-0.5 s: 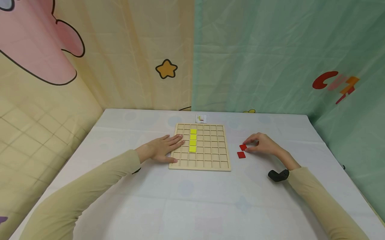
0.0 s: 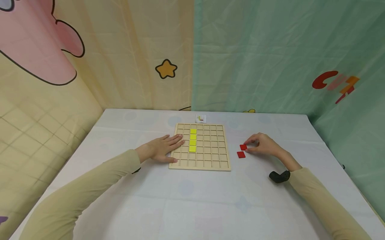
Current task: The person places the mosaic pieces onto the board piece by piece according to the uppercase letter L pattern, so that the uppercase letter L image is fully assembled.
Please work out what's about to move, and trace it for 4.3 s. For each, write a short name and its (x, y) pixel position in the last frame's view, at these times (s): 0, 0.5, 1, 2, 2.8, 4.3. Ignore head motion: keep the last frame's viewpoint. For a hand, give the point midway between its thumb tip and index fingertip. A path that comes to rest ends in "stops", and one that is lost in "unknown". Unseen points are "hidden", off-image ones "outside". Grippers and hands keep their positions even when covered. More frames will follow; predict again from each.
red square mosaic tile: (244, 147) (244, 146) (239, 142) (216, 139) (203, 146) (200, 149)
right hand: (245, 149) (246, 148) (241, 144) (217, 141) (203, 147) (200, 151)

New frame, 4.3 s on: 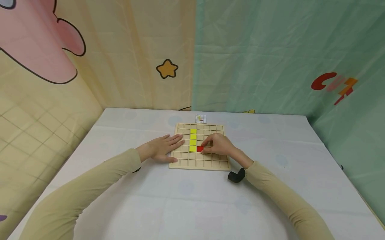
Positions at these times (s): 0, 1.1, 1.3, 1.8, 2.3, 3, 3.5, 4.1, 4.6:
red square mosaic tile: (241, 154) (241, 154) (241, 154) (241, 154) (241, 154) (241, 155) (241, 154) (240, 152) (237, 147)
right hand: (200, 150) (217, 142) (223, 141) (237, 145) (241, 152) (241, 156) (242, 156) (241, 154) (237, 150)

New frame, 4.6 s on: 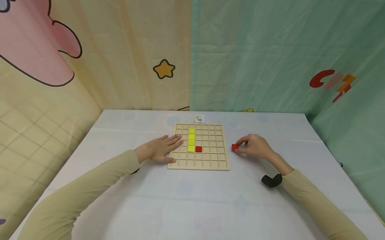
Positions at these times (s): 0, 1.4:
red square mosaic tile: (235, 147) (210, 145)
right hand: (236, 149) (210, 147)

